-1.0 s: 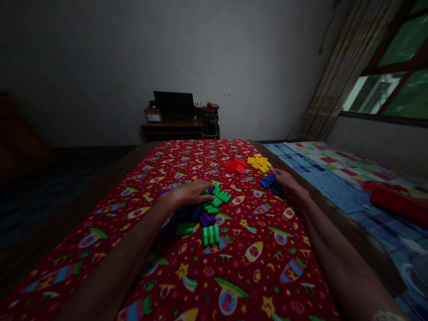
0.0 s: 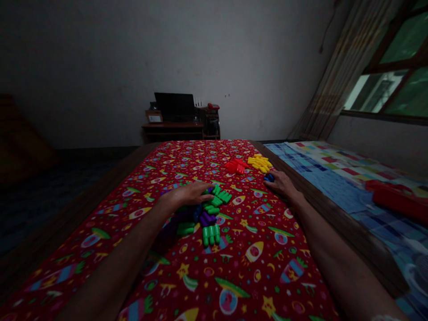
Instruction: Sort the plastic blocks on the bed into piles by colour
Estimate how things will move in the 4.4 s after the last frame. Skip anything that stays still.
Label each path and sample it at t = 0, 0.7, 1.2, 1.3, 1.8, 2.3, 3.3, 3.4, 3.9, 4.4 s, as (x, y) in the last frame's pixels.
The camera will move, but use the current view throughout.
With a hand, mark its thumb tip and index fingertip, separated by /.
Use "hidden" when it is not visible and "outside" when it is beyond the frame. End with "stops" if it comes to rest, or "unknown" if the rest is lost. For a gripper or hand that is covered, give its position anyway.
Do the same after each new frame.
green ribbed plastic block: (225, 196) (225, 196) (225, 196) (225, 196) (221, 196) (235, 182) (242, 182) (243, 182) hidden hidden
green ribbed plastic block: (216, 202) (216, 202) (216, 202) (216, 202) (216, 202) (216, 202) (216, 202) (210, 198) (233, 182) (233, 185)
green ribbed plastic block: (212, 210) (212, 210) (212, 210) (212, 210) (212, 210) (212, 210) (212, 210) (212, 210) (212, 210) (212, 200)
left hand: (212, 197)/(214, 189) (207, 196)/(210, 189) (207, 197)/(210, 191) (207, 197)/(210, 192) (219, 198)/(218, 194) (203, 202)/(206, 197) (202, 203)/(207, 197) (202, 203)/(207, 196) (201, 202)/(206, 193) (199, 201)/(203, 189)
right hand: (265, 181)/(266, 177) (229, 176)/(237, 161) (223, 167)/(232, 154) (222, 166)/(231, 153) (219, 194)/(212, 190) (232, 182)/(229, 174) (228, 186)/(223, 183) (218, 195)/(213, 191) (233, 184)/(229, 180) (214, 202)/(211, 197)

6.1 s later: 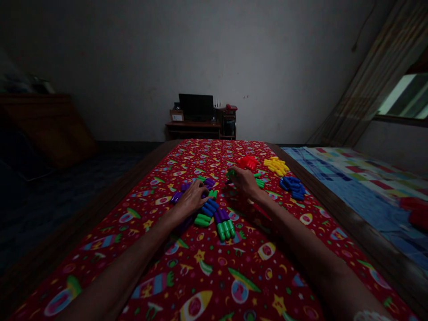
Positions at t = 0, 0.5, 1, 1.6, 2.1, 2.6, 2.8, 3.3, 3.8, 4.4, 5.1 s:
green ribbed plastic block: (231, 174) (256, 177) hidden hidden hidden hidden hidden hidden hidden hidden hidden
green ribbed plastic block: hidden hidden hidden hidden hidden hidden hidden (194, 196) (193, 188) (230, 191) (260, 179)
green ribbed plastic block: (213, 193) (213, 193) (213, 187) (205, 187) (211, 191) stops
blue ribbed plastic block: (210, 208) (210, 208) (210, 208) (210, 208) (210, 208) (210, 208) (202, 203) (236, 167) hidden hidden hidden
purple ribbed plastic block: (221, 216) (221, 216) (221, 216) (219, 207) (217, 199) (219, 201) (219, 202) stops
purple ribbed plastic block: hidden (238, 180) (232, 185) (219, 188) stops
left hand: (213, 197)/(209, 195) (209, 193)/(206, 193) (210, 190)/(209, 189) (202, 189)/(201, 190) (199, 188)/(202, 191) (200, 191)/(203, 191) (194, 196)/(200, 190) (190, 202)/(198, 191) (191, 189)/(194, 187) (218, 193)/(219, 193) (200, 225)/(207, 220)
right hand: (232, 178)/(227, 173) (255, 176)/(254, 176) (231, 194)/(228, 190) (217, 223)/(221, 214) (225, 199)/(213, 197) (208, 207)/(205, 205) (206, 212)/(203, 203) (239, 174)/(242, 180) unknown

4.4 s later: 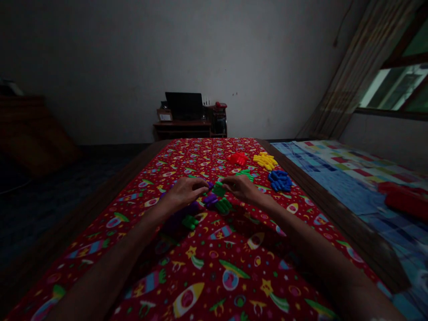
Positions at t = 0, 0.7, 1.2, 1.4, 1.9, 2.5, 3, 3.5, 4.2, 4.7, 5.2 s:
green ribbed plastic block: (223, 206) (223, 206) (223, 206) (223, 206) (223, 206) (226, 209) (217, 193) (241, 171) hidden hidden hidden
green ribbed plastic block: (190, 222) (197, 215) (202, 201) (212, 191) (245, 175) hidden hidden hidden hidden hidden hidden
green ribbed plastic block: (219, 188) (249, 174) hidden hidden hidden hidden hidden hidden hidden hidden hidden
green ribbed plastic block: (201, 189) (201, 189) (203, 190) (204, 190) (206, 191) (243, 179) hidden hidden hidden hidden hidden
green ribbed plastic block: (191, 179) (191, 179) (191, 179) (191, 179) (191, 179) (191, 179) (191, 179) (191, 179) (192, 180) (221, 182) (247, 175)
left hand: (207, 190)/(209, 191) (190, 223)/(198, 218) (204, 198)/(202, 199) (209, 188)/(209, 189) (203, 194)/(205, 191) (226, 215)/(231, 205) (214, 188)/(216, 189) (206, 182)/(209, 180) (190, 183)/(196, 177) (222, 183)/(223, 169) (188, 180)/(188, 176)
right hand: (225, 186)/(223, 189) (255, 174)/(253, 175) (226, 184)/(225, 190) (213, 195)/(217, 200) (243, 179)/(242, 176) (242, 180)/(244, 181) (238, 178)/(238, 179) (245, 172)/(245, 173) (248, 171)/(250, 175) (223, 187)/(218, 179) (247, 176)/(247, 175)

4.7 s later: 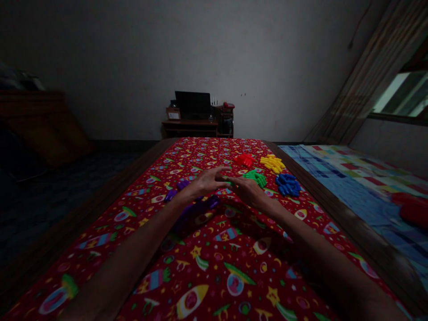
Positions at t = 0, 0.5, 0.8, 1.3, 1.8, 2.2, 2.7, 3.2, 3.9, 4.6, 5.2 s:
green ribbed plastic block: (228, 183) (254, 177) hidden hidden hidden hidden hidden hidden hidden hidden hidden
purple ribbed plastic block: (212, 202) (212, 202) (212, 202) (212, 202) (212, 202) (212, 202) (212, 202) (212, 202) (212, 202) (212, 207) (270, 202)
left hand: (229, 184)/(230, 170) (194, 179)/(194, 175) (195, 178)/(196, 173) (193, 182)/(195, 177) (193, 182)/(194, 176) (193, 182)/(195, 177) (192, 182)/(195, 177) (191, 183)/(194, 178) (193, 177)/(196, 173) (195, 189)/(199, 182) (205, 198)/(209, 192)
right hand: (230, 188)/(225, 180) (254, 178)/(253, 177) (247, 178)/(250, 167) (238, 186)/(246, 170) (234, 182)/(242, 167) (262, 180)/(267, 166) (275, 184)/(281, 172) (273, 171)/(276, 166) (253, 168)/(255, 171) (214, 208)/(212, 199) (268, 200)/(275, 205)

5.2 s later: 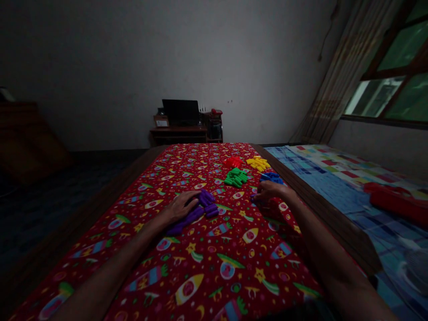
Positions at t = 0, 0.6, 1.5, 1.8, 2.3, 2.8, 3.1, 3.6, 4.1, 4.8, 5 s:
purple ribbed plastic block: (206, 198) (211, 197) (230, 189) (251, 194) hidden hidden hidden hidden hidden hidden hidden
purple ribbed plastic block: hidden hidden hidden (215, 198) (220, 190) (253, 191) hidden hidden hidden hidden hidden
purple ribbed plastic block: (190, 209) (190, 209) (190, 209) (190, 209) (190, 209) (190, 209) (190, 209) (190, 209) (210, 207) (228, 191) (244, 193)
purple ribbed plastic block: (180, 213) (180, 213) (180, 213) (180, 213) (180, 213) (180, 213) (180, 213) (180, 213) (180, 213) (180, 213) (196, 210)
purple ribbed plastic block: hidden hidden (184, 200) (184, 200) (184, 200) (187, 197) (189, 196) (251, 189) hidden hidden hidden
left hand: (197, 200)/(201, 194) (205, 194)/(206, 189) (217, 192)/(219, 182) (216, 202)/(220, 196) (224, 193)/(225, 187) (192, 200)/(195, 199) (192, 196)/(192, 192) (214, 197)/(214, 193) (208, 207)/(210, 206) (210, 198)/(207, 198) (193, 215)/(197, 204)
right hand: (255, 197)/(262, 201) (216, 219)/(210, 211) (228, 199)/(225, 190) (250, 191)/(251, 190) (226, 192)/(223, 193) (251, 180)/(257, 186) (248, 175)/(251, 183) (250, 185)/(246, 187) (269, 187)/(261, 186) (231, 195)/(228, 195) (246, 192)/(243, 192)

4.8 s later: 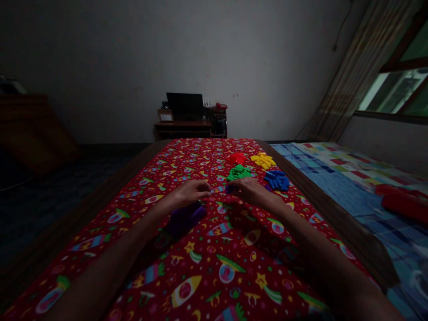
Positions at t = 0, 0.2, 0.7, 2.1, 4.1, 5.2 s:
purple ribbed plastic block: (230, 188) (247, 191) hidden hidden hidden hidden
purple ribbed plastic block: (198, 214) (196, 207) (210, 192) hidden hidden hidden
left hand: (211, 196)/(208, 195) (193, 212)/(198, 201) (213, 195)/(213, 190) (185, 208)/(190, 199) unknown
right hand: (233, 193)/(230, 192) (250, 190)/(246, 191) (219, 201)/(216, 195) (256, 183)/(260, 185) (241, 194)/(240, 192) (264, 180)/(261, 182)

